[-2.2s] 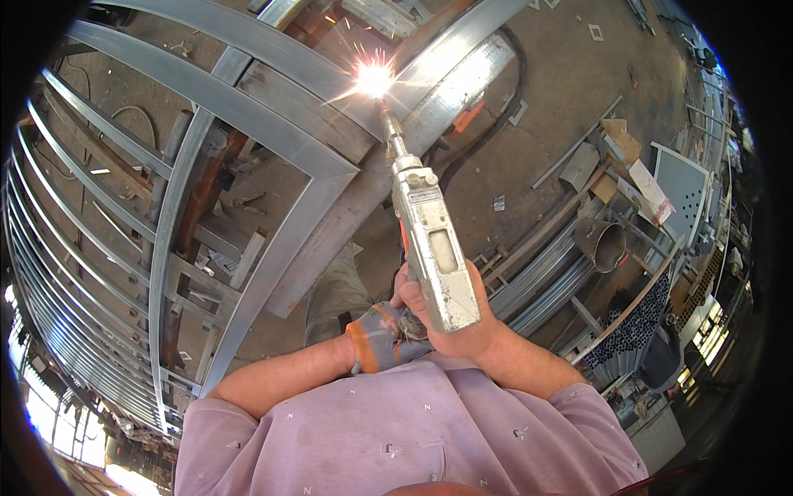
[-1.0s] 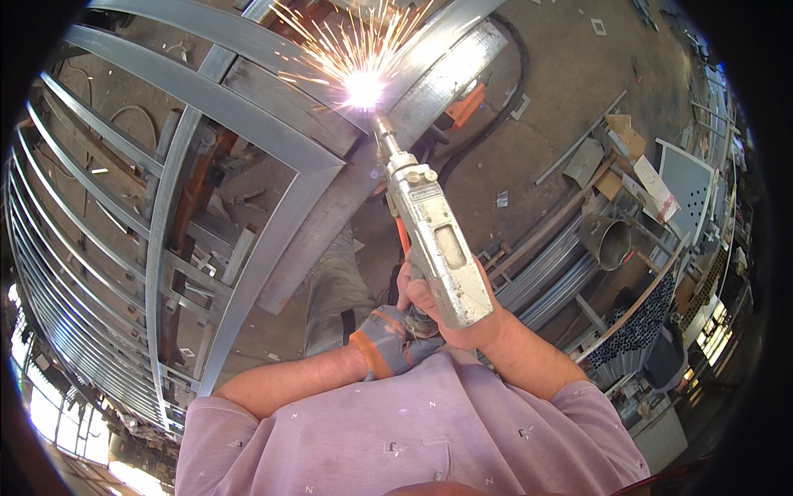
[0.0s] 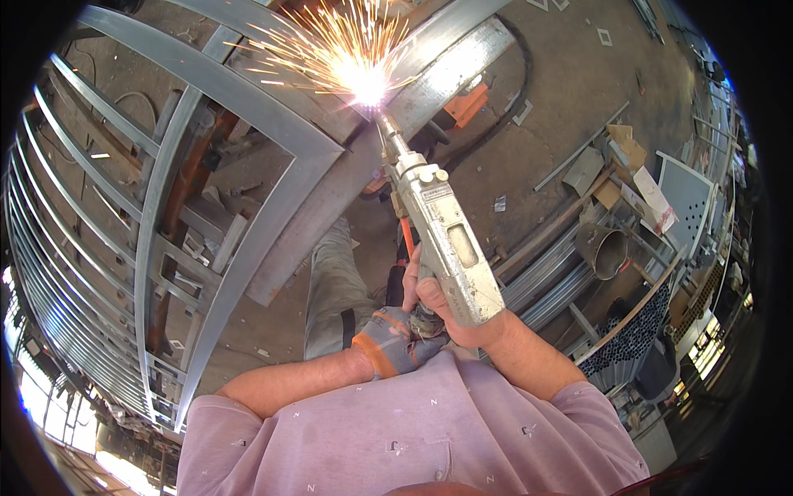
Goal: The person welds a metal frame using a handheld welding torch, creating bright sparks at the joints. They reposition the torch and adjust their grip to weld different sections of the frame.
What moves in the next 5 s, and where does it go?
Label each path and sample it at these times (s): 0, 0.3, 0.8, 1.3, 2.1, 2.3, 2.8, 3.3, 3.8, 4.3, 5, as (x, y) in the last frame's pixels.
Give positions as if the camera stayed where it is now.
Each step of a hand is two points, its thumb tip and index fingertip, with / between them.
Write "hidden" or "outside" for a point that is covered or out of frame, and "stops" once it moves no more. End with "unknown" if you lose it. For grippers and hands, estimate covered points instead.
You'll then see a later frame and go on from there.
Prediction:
silver handheld laser welding torch with red-taped cable: (441, 231) (444, 232) (446, 234) (447, 238) (443, 243) (443, 245) (452, 262) (448, 243) (443, 230) stops
left hand: (431, 341)/(444, 332) (437, 339)/(445, 333) (441, 342)/(448, 334) (437, 333)/(447, 326) (440, 339)/(447, 330) (440, 344)/(451, 336) (438, 349)/(447, 342) (424, 342)/(443, 324) (410, 304)/(432, 307) stops
right hand: (410, 289)/(405, 239) (412, 292)/(406, 251) (414, 293)/(410, 262) (418, 299)/(415, 275) (415, 306)/(410, 260) (417, 308)/(413, 259) (424, 326)/(423, 270) (415, 306)/(413, 248) (412, 290)/(412, 242) (409, 297)/(406, 251) (410, 296)/(412, 246)

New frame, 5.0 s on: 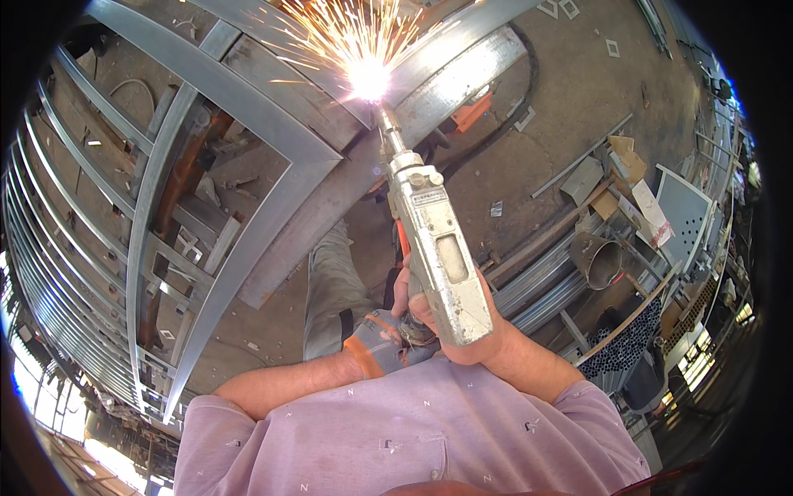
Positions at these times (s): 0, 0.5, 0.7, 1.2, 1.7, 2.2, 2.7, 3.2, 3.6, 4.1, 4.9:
silver handheld laser welding torch with red-taped cable: (436, 236) (438, 240) (435, 241) (432, 247) (433, 250) (431, 256) (430, 260) (435, 272) (422, 249) (407, 253) (362, 248)
left hand: (402, 316)/(420, 315) (408, 324)/(428, 317) (409, 324)/(425, 319) (405, 322)/(422, 319) (401, 319)/(421, 317) (402, 318)/(423, 319) (400, 325)/(422, 321) (422, 352)/(437, 341) (396, 318)/(419, 311) (393, 314)/(411, 303) (375, 323)/(395, 324)
right hand: (402, 309)/(407, 258) (408, 311)/(407, 260) (406, 312)/(408, 272) (408, 316)/(404, 270) (410, 323)/(403, 266) (405, 333)/(407, 257) (408, 334)/(403, 276) (416, 346)/(415, 291) (395, 326)/(409, 272) (379, 326)/(398, 268) (366, 313)/(373, 269)

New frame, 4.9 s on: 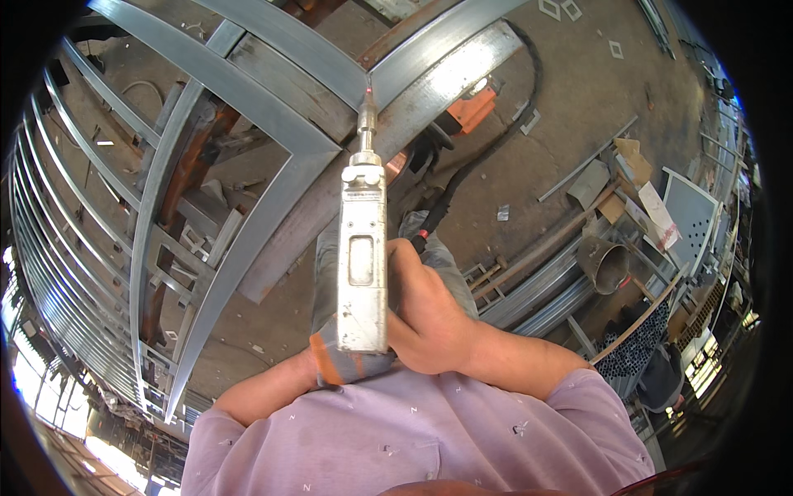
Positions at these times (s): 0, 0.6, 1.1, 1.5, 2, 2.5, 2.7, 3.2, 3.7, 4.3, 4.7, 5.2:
silver handheld laser welding torch with red-taped cable: (363, 243) (333, 223) (332, 235) (333, 240) (334, 248) (337, 253) (337, 254) (347, 257) (469, 263) (747, 302) hidden hidden
left hand: (376, 322)/(397, 323) (360, 350)/(378, 338) (342, 332)/(375, 332) (346, 335)/(377, 333) (350, 341)/(378, 337) (352, 345)/(380, 340) (349, 343)/(379, 343) (350, 344)/(380, 343) (413, 340)/(423, 328) (335, 321)/(325, 290) (317, 307)/(302, 294) (496, 266)/(474, 204)
right hand: (363, 305)/(371, 261) (338, 299)/(359, 258) (336, 308)/(356, 266) (335, 314)/(354, 270) (340, 318)/(360, 277) (341, 324)/(362, 284) (342, 327)/(361, 284) (350, 331)/(365, 289) (411, 359)/(432, 280) (704, 322)/(708, 287) unknown

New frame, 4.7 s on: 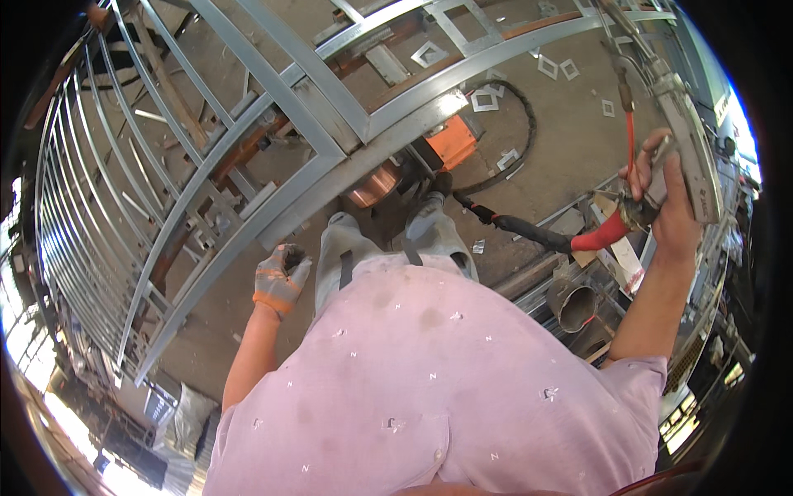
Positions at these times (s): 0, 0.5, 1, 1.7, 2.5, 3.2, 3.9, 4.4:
silver handheld laser welding torch with red-taped cable: (675, 136) (635, 39) (592, 61) (495, 138) (470, 141) stops
left hand: (310, 262)/(301, 253) (429, 239)/(421, 202) (446, 248)/(443, 225) (537, 206)/(495, 159) (522, 219)/(469, 163) stops
right hand: (667, 148)/(644, 141) (637, 34)/(588, 32) (591, 51)/(556, 59) (502, 162)/(491, 152) (475, 170)/(465, 158) stops

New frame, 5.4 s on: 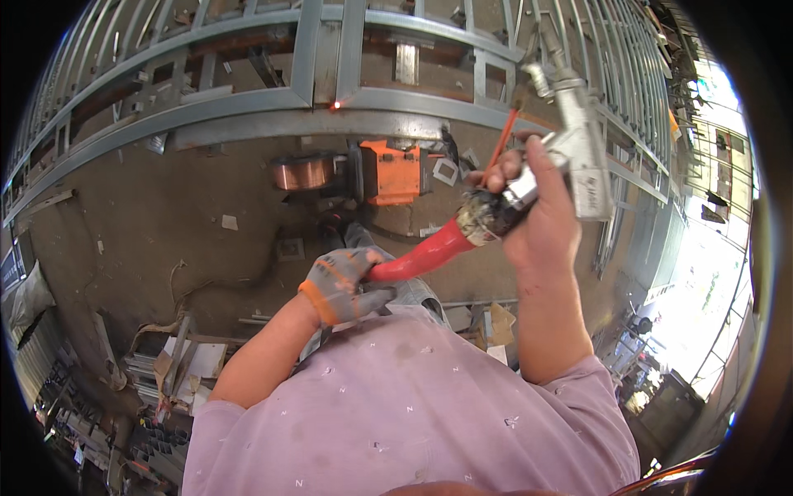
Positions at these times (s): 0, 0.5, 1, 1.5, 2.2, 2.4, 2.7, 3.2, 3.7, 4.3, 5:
silver handheld laser welding torch with red-taped cable: (564, 143) (485, 119) (587, 101) (596, 118) (506, 63) (500, 43) (488, 18) (472, 11) (461, 9) (445, 7) (436, 10)
left hand: (393, 295)/(387, 267) (353, 376)/(345, 352) (413, 396)/(407, 362) (385, 452)/(380, 409) (624, 280)/(610, 249) (656, 194)/(644, 158) (656, 120)/(637, 82) (639, 63)/(611, 26) (634, 49)/(597, 5) (587, 16)/outside (546, 5)/outside
right hand: (533, 141)/(515, 135) (460, 83)/(439, 100) (525, 50)/(488, 72) (533, 41)/(485, 62) (468, 51)/(428, 75) (454, 52)/(426, 78) (447, 40)/(422, 62) (433, 42)/(417, 62) (431, 46)/(397, 63) (435, 46)/(399, 58) (440, 54)/(412, 68)

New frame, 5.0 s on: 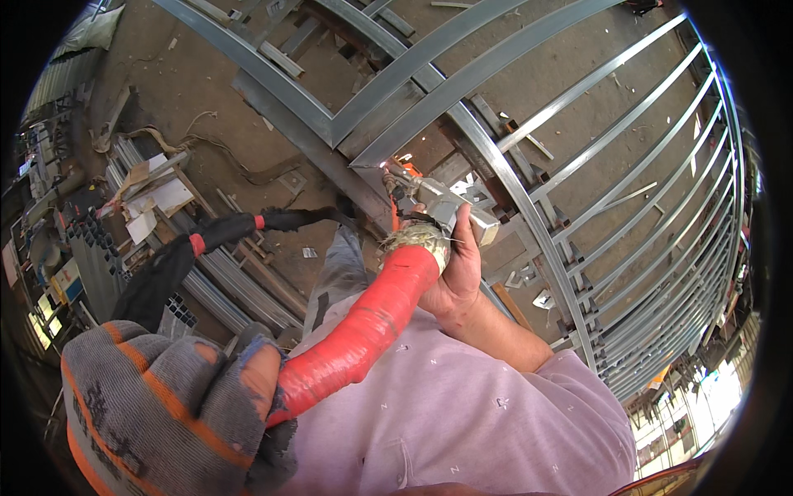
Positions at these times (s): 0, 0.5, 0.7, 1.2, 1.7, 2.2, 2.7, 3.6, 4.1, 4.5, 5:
silver handheld laser welding torch with red-taped cable: (442, 210) (439, 214) (439, 215) (437, 221) (436, 227) (477, 264) (444, 243) (440, 196) stops
left hand: (279, 405)/(291, 341) (264, 417)/(279, 352) (251, 414)/(262, 356) (243, 414)/(251, 367) (230, 419)/(234, 385) (256, 383)/(254, 360) (298, 332)/(301, 316) (307, 298)/(309, 290) stops
right hand: (470, 204)/(420, 203) (470, 208)/(421, 203) (470, 210)/(419, 205) (469, 214)/(417, 210) (464, 215)/(412, 213) (496, 272)/(447, 243) (434, 270)/(420, 247) (434, 212)/(421, 197) stops

